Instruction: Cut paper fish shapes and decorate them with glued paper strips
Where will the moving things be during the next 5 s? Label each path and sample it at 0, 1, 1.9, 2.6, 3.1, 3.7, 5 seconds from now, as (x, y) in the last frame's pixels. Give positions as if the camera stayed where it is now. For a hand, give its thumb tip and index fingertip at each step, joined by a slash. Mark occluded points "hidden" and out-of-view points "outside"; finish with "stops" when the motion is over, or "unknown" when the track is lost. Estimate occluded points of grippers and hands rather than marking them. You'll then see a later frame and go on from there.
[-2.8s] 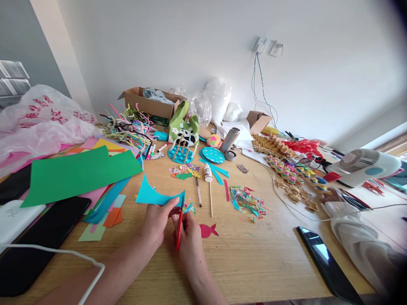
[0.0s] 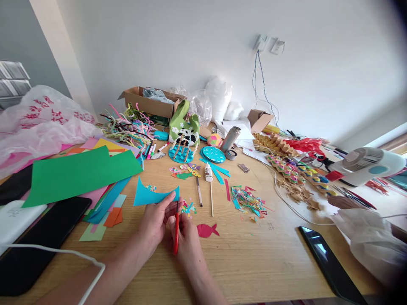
left hand: (176, 194)/(177, 197) (178, 194)/(178, 197) (181, 196)/(180, 198) (182, 196)/(179, 198) (182, 196)/(180, 198) (183, 198)/(180, 199) (184, 199)/(181, 197)

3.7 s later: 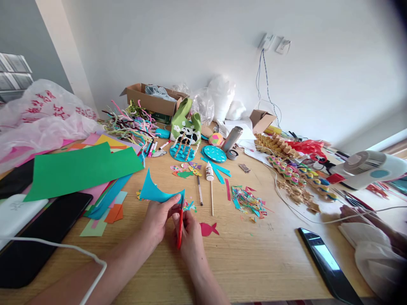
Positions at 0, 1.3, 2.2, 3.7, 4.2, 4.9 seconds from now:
red-handled scissors: (180, 223) (183, 222) (200, 217) (195, 196) (199, 199) (182, 215)
left hand: (184, 196)/(181, 197) (185, 198)/(182, 196) (182, 194)/(179, 194) (177, 186)/(178, 187) (182, 191)/(177, 181) (172, 186)/(170, 186)
right hand: (174, 212)/(173, 220) (176, 211)/(176, 221) (199, 206)/(191, 217) (181, 194)/(189, 192) (187, 194)/(194, 194) (169, 204)/(175, 214)

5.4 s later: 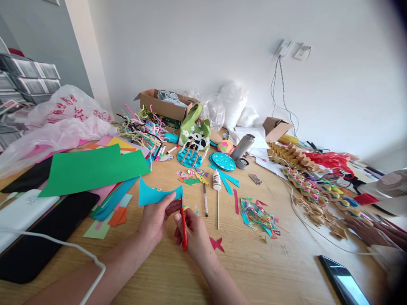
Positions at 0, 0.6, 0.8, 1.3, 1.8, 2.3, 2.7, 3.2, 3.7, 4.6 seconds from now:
blue paper sheet with curved edge: (158, 196) (158, 196) (158, 196) (159, 196) (160, 196) (159, 197) (160, 197) (161, 198) (157, 195) (164, 179)
red-handled scissors: (184, 226) (183, 225) (183, 226) (183, 225) (183, 226) (183, 225) (184, 224) (186, 225) (193, 218) (257, 252)
left hand: (179, 194)/(176, 193) (179, 194)/(176, 192) (179, 194)/(176, 193) (180, 195)/(177, 194) (180, 195)/(177, 195) (180, 197)/(177, 196) (180, 198)/(177, 196) (181, 198)/(178, 196) (178, 196)/(176, 194) (180, 182)/(180, 188)
right hand: (172, 212)/(178, 223) (174, 211)/(178, 222) (173, 211)/(178, 223) (173, 211)/(178, 222) (173, 210)/(179, 222) (174, 210)/(181, 221) (174, 210)/(181, 220) (176, 208)/(182, 219) (186, 203)/(185, 216) (251, 242)/(258, 253)

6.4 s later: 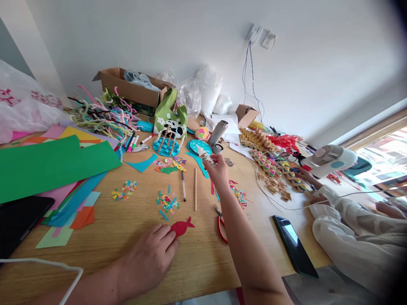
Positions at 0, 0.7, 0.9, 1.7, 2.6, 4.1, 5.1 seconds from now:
red paper fish: (182, 227) (193, 214) (196, 213) (200, 209) (194, 194) stops
small white glue bottle: (207, 157) (202, 187) (200, 188) (202, 189) (207, 181) (202, 181) (199, 181)
left hand: (173, 251)/(181, 244) (183, 245)/(188, 224) (188, 241)/(189, 223) (191, 229)/(188, 215) (191, 225)/(189, 210) (188, 212)/(190, 201) (187, 213)/(189, 201)
right hand: (204, 161)/(208, 158) (210, 180)/(208, 182) (208, 181)/(205, 185) (207, 180)/(204, 186) (213, 177)/(210, 179) (192, 183)/(196, 183) (190, 184)/(195, 184)

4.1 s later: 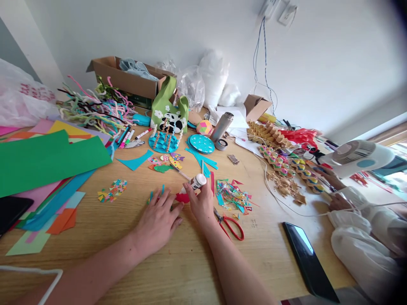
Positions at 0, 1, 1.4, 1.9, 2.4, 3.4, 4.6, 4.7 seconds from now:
small white glue bottle: (198, 182) (194, 183) (201, 180) (207, 185) (207, 185) (198, 191) (173, 199) (174, 198)
left hand: (182, 217)/(185, 204) (180, 217)/(183, 204) (180, 218)/(183, 205) (180, 218)/(183, 205) (182, 219)/(183, 206) (181, 211)/(183, 197) (169, 200)/(178, 189) (169, 200)/(178, 189)
right hand: (187, 184)/(191, 184) (184, 186)/(190, 186) (189, 182)/(198, 181) (212, 179)/(209, 177) (212, 180)/(210, 180) (201, 183)/(194, 181) (187, 203)/(185, 204) (187, 203)/(187, 205)

